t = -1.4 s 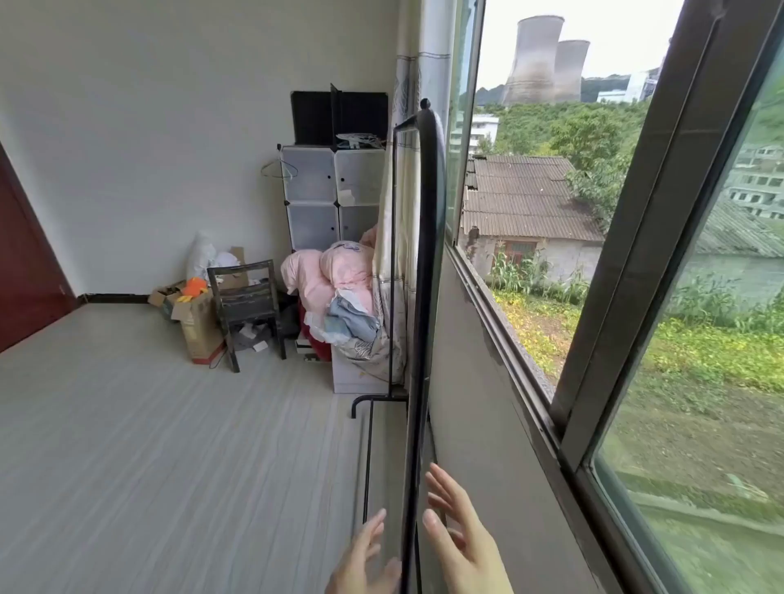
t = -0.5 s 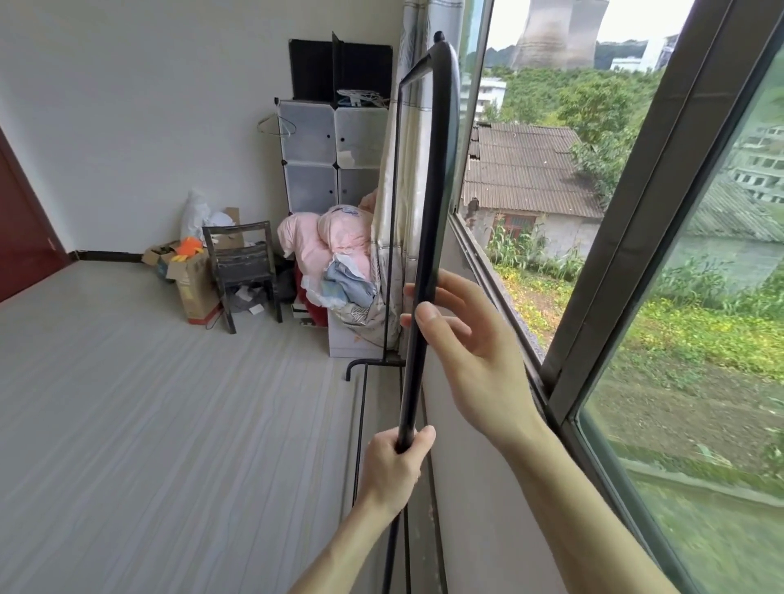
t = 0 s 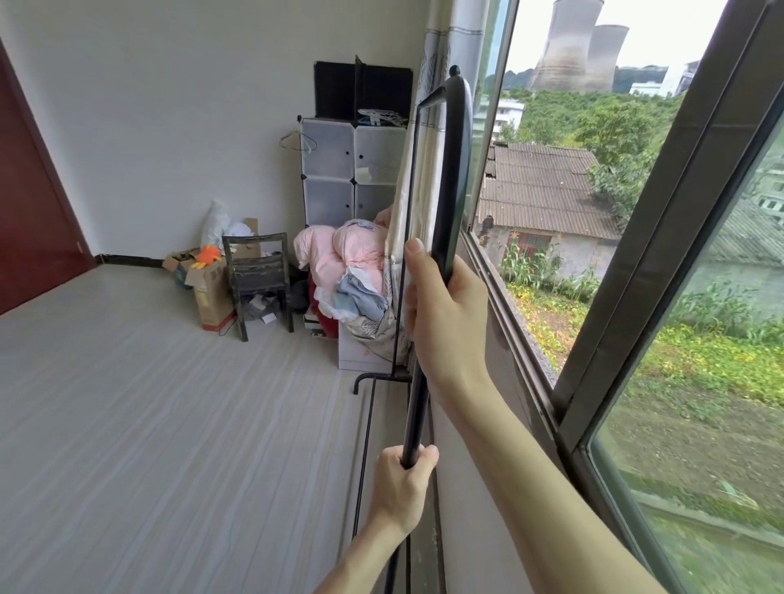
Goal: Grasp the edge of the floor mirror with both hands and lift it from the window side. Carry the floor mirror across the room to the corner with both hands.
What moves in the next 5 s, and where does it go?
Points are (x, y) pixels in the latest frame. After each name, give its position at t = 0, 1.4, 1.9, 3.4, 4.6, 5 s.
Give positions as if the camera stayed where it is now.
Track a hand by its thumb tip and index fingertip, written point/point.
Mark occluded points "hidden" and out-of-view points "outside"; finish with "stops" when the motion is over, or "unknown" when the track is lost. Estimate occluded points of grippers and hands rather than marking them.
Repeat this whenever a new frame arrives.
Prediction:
black metal clothes rack: (420, 374) (297, 435) (252, 434) (149, 322) (9, 225) outside
left hand: (436, 452)/(406, 483) (323, 474)/(327, 530) (290, 476)/(293, 521) (195, 359)/(200, 397) (49, 273)/(62, 291) outside
right hand: (410, 237)/(423, 295) (177, 298)/(249, 342) (84, 303)/(169, 344) (42, 207)/(98, 234) outside outside

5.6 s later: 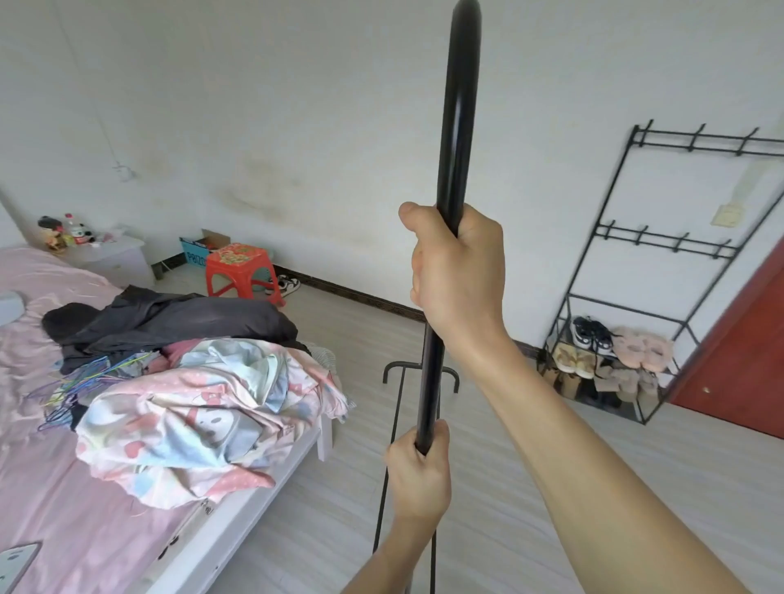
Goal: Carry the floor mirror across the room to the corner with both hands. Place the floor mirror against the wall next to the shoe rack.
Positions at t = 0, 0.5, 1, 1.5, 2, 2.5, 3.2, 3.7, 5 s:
black metal clothes rack: (432, 355) (452, 248) (470, 209) (486, 189) (506, 167) (526, 160) (537, 159) (556, 161) (618, 174)
left hand: (441, 424)/(427, 465) (456, 305)/(454, 319) (466, 254)/(467, 264) (479, 229)/(485, 236) (498, 203)/(504, 209) (520, 190)/(520, 196) (532, 184)/(528, 192) (552, 186)/(548, 192) (616, 198)/(604, 211)
right hand: (405, 213)/(451, 243) (437, 156)/(458, 178) (461, 142)/(482, 151) (480, 133)/(497, 140) (503, 116)/(520, 122) (525, 118)/(538, 122) (539, 121)/(548, 126) (560, 126)/(567, 129) (628, 134)/(632, 142)

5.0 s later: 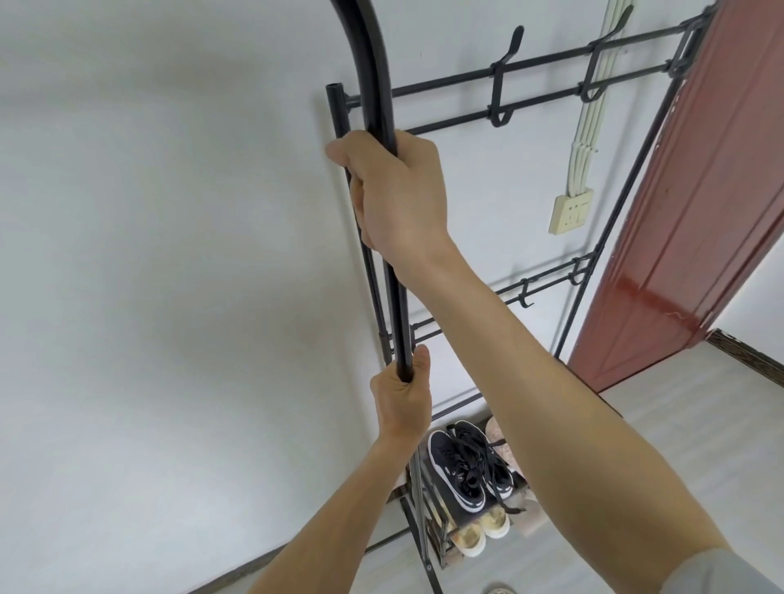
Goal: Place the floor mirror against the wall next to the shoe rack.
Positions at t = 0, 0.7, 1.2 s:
black metal clothes rack: (397, 306) (395, 286) (411, 300)
left hand: (424, 350)/(410, 392) (423, 321)/(409, 369) (431, 351)/(426, 364)
right hand: (338, 153)/(384, 189) (340, 144)/(376, 166) (387, 135)/(390, 173)

